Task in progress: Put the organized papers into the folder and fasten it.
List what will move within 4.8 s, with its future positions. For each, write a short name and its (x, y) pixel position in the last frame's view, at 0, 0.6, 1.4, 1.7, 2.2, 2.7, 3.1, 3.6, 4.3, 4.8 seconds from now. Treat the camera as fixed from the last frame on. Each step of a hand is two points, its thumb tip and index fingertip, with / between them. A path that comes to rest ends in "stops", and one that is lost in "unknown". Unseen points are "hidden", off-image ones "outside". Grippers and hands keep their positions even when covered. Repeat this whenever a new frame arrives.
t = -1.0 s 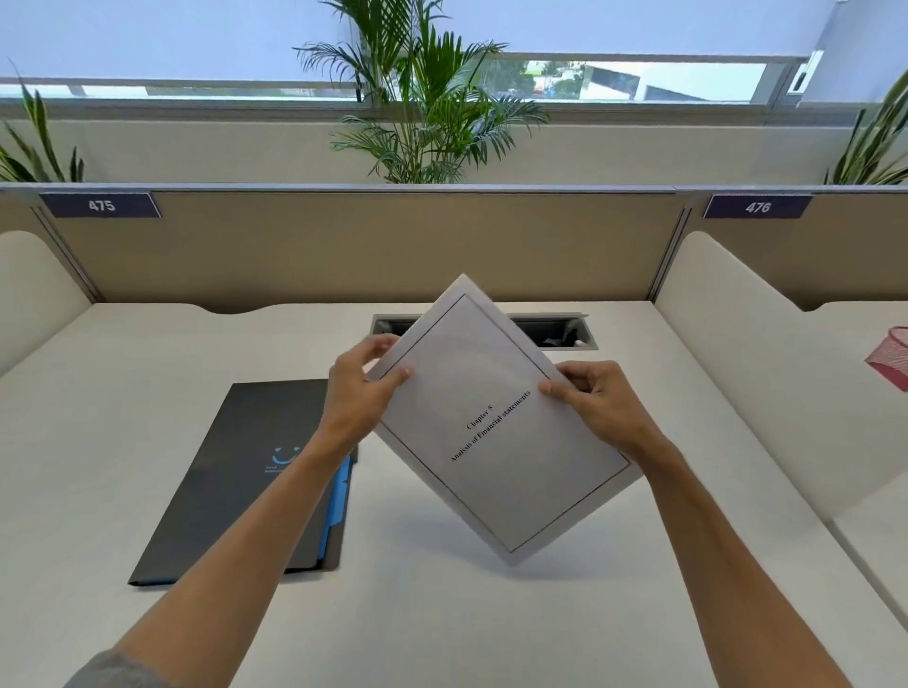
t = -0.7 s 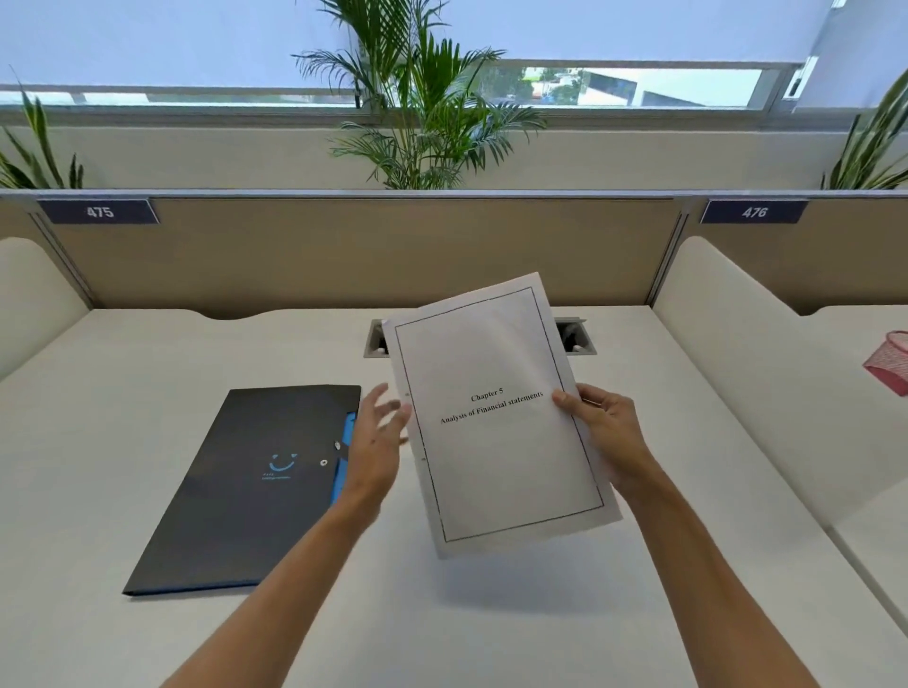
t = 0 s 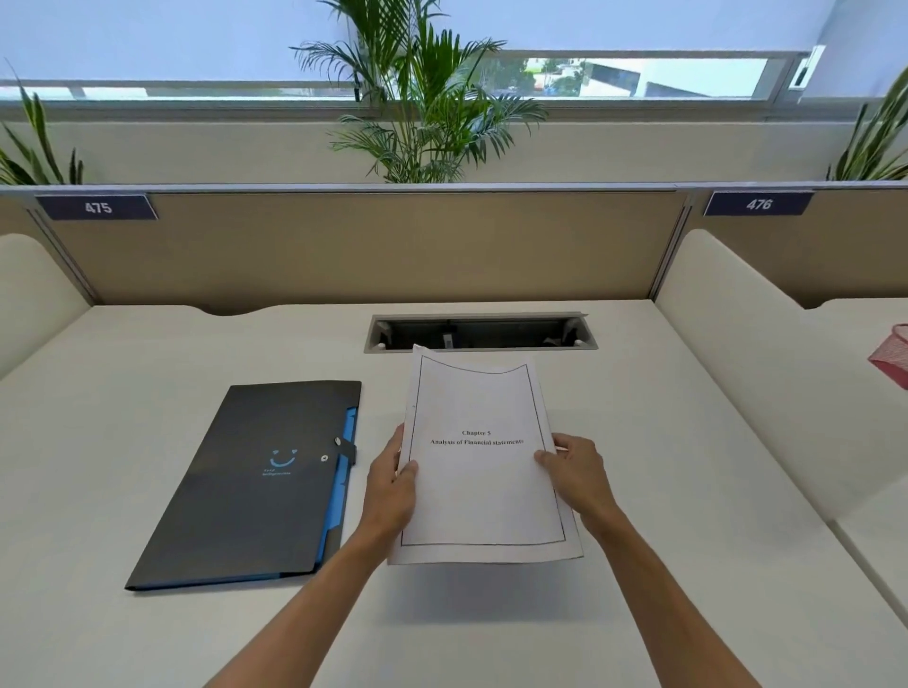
white printed paper stack: (480, 454) (474, 458) (457, 457) (434, 462) (414, 467) (419, 476) (428, 458) (424, 527) hidden hidden
black and blue smiley folder: (257, 477) (258, 478) (260, 481) (267, 483) (297, 493) (332, 495) (363, 499) stops
left hand: (410, 462)/(403, 424) (347, 465)/(334, 446) (306, 494)/(303, 500) (301, 479)/(300, 488) (334, 482)/(331, 491) (375, 475)/(371, 489) (409, 472)/(405, 488) (420, 481)/(414, 501) (438, 514)/(427, 488) (419, 526)/(416, 488)
right hand: (540, 453)/(528, 446) (536, 463)/(526, 450) (518, 461)/(509, 446) (496, 461)/(486, 448) (473, 457)/(464, 445) (446, 470)/(437, 461) (423, 480)/(419, 486) (433, 465)/(437, 462) (434, 486)/(435, 470) (432, 508)/(432, 491)

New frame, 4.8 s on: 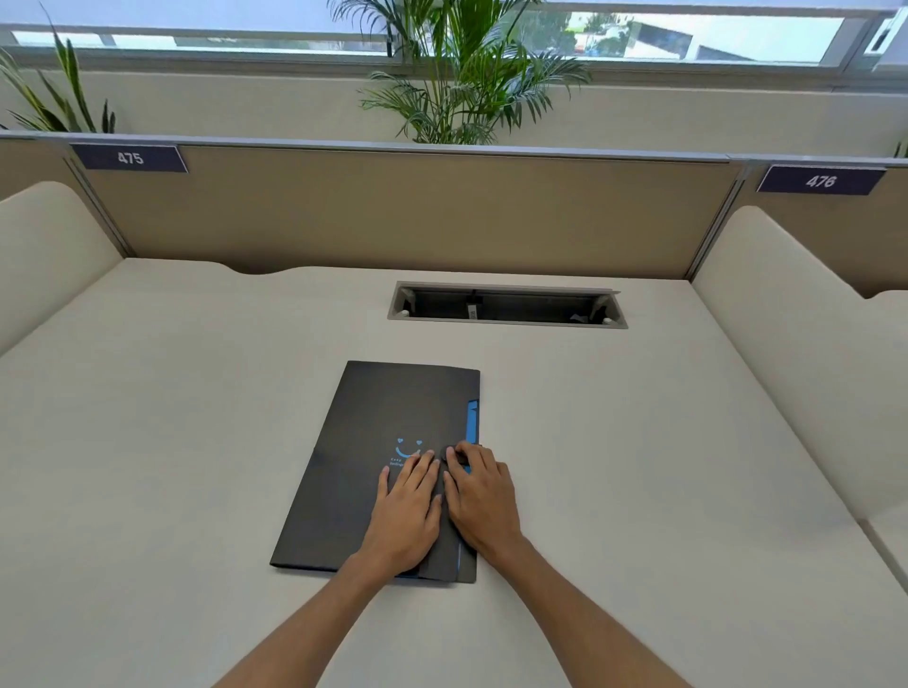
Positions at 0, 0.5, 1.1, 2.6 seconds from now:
black and blue smiley folder: (390, 465) (391, 465) (396, 466) (316, 353)
left hand: (438, 492)/(435, 455) (410, 492)/(408, 451) (355, 488)/(309, 482) (266, 379)/(251, 362)
right hand: (450, 475)/(451, 459) (448, 476)/(452, 460) (447, 495)/(478, 475) (342, 393)/(369, 364)

